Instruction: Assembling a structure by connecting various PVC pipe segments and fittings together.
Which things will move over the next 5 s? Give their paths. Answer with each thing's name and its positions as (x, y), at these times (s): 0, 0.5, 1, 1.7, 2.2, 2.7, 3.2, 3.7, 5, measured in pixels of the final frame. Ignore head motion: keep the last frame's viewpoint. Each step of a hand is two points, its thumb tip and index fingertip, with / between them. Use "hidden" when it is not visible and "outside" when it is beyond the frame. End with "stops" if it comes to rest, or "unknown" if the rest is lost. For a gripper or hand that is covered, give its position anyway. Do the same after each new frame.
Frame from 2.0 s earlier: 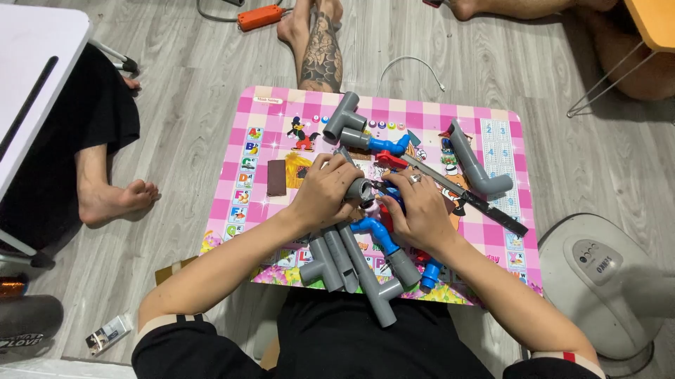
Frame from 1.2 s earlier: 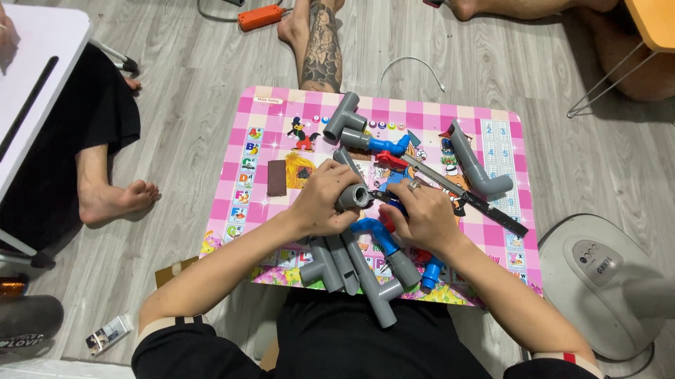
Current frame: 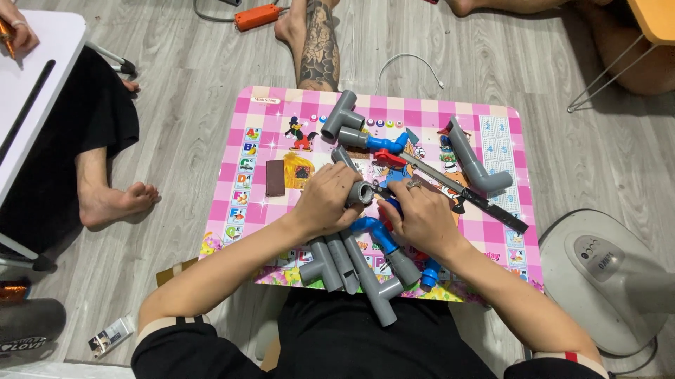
left hand: (365, 197)/(361, 184) (353, 210)/(352, 206) (363, 198)/(364, 179) (370, 210)/(361, 196) (365, 202)/(360, 188) (363, 198)/(361, 178) (363, 202)/(362, 179) (363, 201)/(363, 184) (365, 195)/(362, 171)
right hand: (381, 201)/(390, 187) (380, 212)/(388, 195) (381, 199)/(380, 174) (383, 207)/(391, 192) (391, 194)/(392, 183) (383, 196)/(385, 180) (382, 201)/(387, 185) (379, 205)/(385, 192) (386, 194)/(385, 179)

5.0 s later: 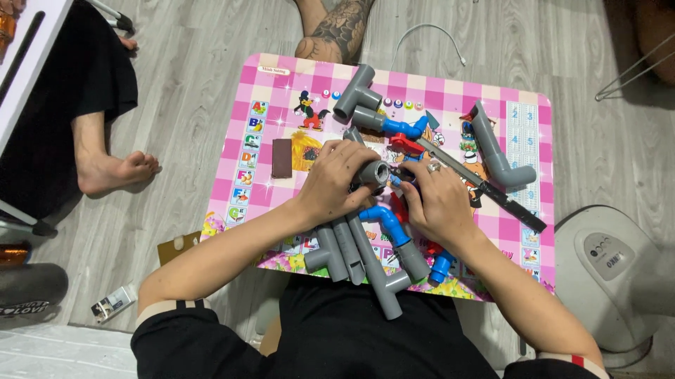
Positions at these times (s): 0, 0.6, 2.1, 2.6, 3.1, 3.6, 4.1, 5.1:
gray PVC pipe fitting: (371, 175) (377, 179) (372, 171) (377, 175) (379, 175) (372, 180) (365, 184) (364, 190)
small blue-handled cutters: (402, 177) (408, 182) (413, 182) (413, 181) (411, 180) (406, 187) (403, 194) (400, 194)
left hand: (379, 182)/(379, 156) (389, 189)/(383, 159) (372, 179)/(386, 156) (383, 181)/(384, 157) (378, 181)/(383, 159) (380, 185)/(374, 167) (366, 196)/(369, 185) (379, 203)/(367, 191)
right hand: (402, 183)/(402, 167) (405, 189)/(411, 174) (418, 181)/(399, 195) (403, 184)/(403, 163) (399, 184)/(408, 166) (396, 190)/(408, 174) (394, 199)/(404, 183) (393, 201)/(403, 184)

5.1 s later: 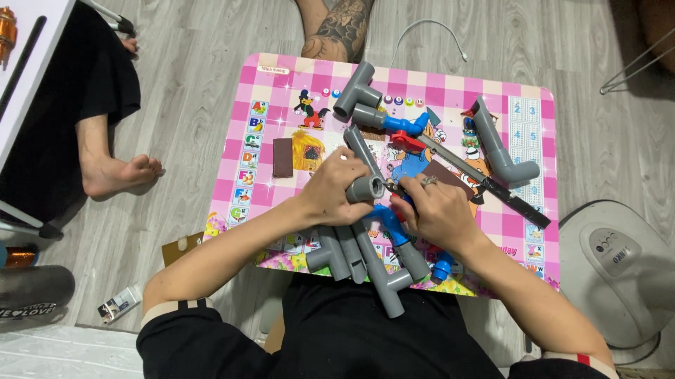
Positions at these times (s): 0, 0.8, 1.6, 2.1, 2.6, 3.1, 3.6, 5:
left hand: (378, 202)/(367, 191) (378, 188)/(372, 171) (379, 191)/(371, 177) (383, 202)/(369, 188) (381, 198)/(366, 193) (380, 198)/(366, 188) (379, 196)/(366, 182) (380, 187)/(372, 165)
right hand: (392, 201)/(402, 184) (394, 189)/(397, 171) (395, 193)/(401, 176) (393, 199)/(401, 182) (395, 196)/(402, 182) (393, 194)/(396, 176) (393, 193)/(393, 176) (396, 186)/(408, 173)

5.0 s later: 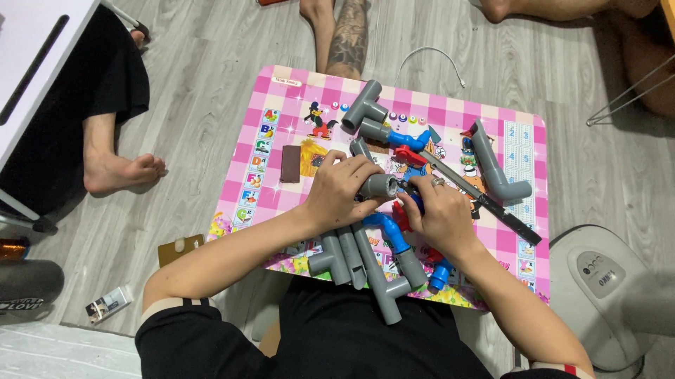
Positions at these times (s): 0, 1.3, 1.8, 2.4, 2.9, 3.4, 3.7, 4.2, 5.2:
left hand: (386, 195)/(380, 173) (393, 200)/(385, 179) (390, 210)/(389, 196) (391, 203)/(387, 179) (389, 200)/(389, 176) (384, 201)/(386, 176) (397, 208)/(384, 177) (388, 204)/(383, 175) (386, 205)/(383, 176)
right hand: (401, 196)/(413, 184) (405, 201)/(406, 183) (407, 208)/(410, 189) (404, 201)/(400, 180) (403, 199)/(400, 184) (398, 198)/(398, 184) stops

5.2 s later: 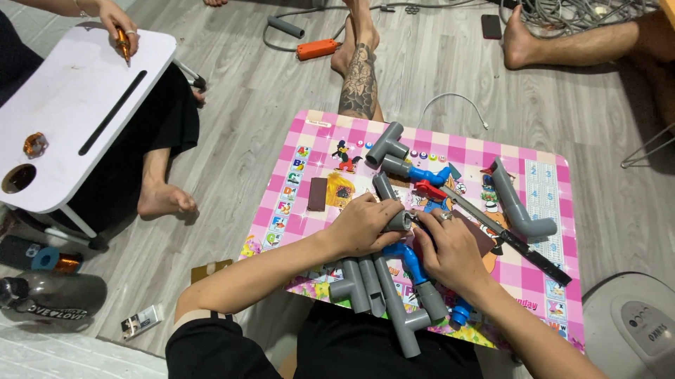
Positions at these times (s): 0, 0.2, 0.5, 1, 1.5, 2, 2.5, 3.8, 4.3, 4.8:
gray PVC pipe fitting: (397, 221) (397, 222) (397, 220) (398, 222) (398, 222) (401, 220) (400, 221) (388, 247) (389, 237) (391, 228)
small blue-handled cutters: (424, 227) (424, 228) (425, 228) (425, 228) (426, 229) (428, 227) (430, 230) (418, 244) (421, 234) (428, 229)
left hand: (404, 237)/(402, 210) (405, 234)/(401, 211) (402, 234)/(401, 208) (404, 235)/(403, 209) (402, 236)/(403, 208) (406, 234)/(405, 207) (409, 233)/(408, 208) (388, 255)/(398, 249) (394, 247)/(410, 228) (403, 238)/(391, 216)
right hand: (414, 231)/(415, 217) (412, 230)/(415, 217) (415, 229)/(415, 217) (416, 230)/(418, 219) (416, 230)/(418, 219) (417, 227)/(419, 216) (417, 231)/(422, 218) (414, 245)/(410, 226) (415, 238)/(411, 213) (418, 233)/(416, 207)

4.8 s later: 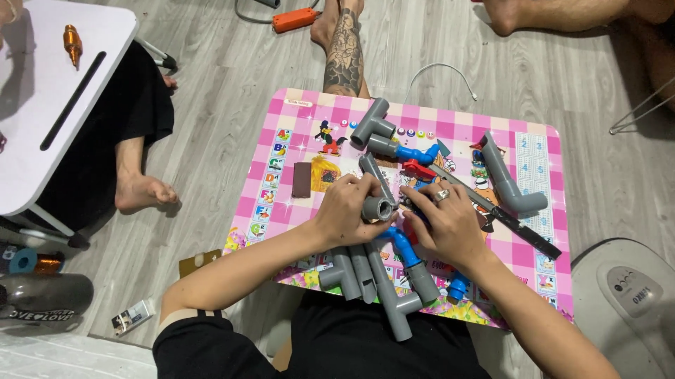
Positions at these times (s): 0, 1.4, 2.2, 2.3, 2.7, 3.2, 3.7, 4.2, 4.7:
gray PVC pipe fitting: (376, 210) (378, 197) (381, 207) (380, 207) (382, 206) (377, 199) (368, 193) (364, 199) (361, 194)
small blue-handled cutters: (413, 208) (414, 212) (414, 215) (413, 214) (413, 216) (419, 206) (402, 210) (398, 206) (395, 206)
left hand: (388, 219)/(375, 197) (391, 210)/(391, 169) (396, 221)/(392, 193) (395, 221)/(392, 193) (389, 218)/(397, 194) (384, 211)/(389, 183) (376, 199)/(390, 188) (387, 204)/(394, 191) (383, 203)/(391, 188)
right hand: (404, 213)/(401, 186) (405, 216)/(424, 174) (402, 213)/(408, 184) (401, 217)/(406, 190) (406, 218)/(405, 206) (416, 208)/(407, 198) (398, 215)/(401, 198) (393, 211)/(397, 196) (394, 210)/(397, 195)

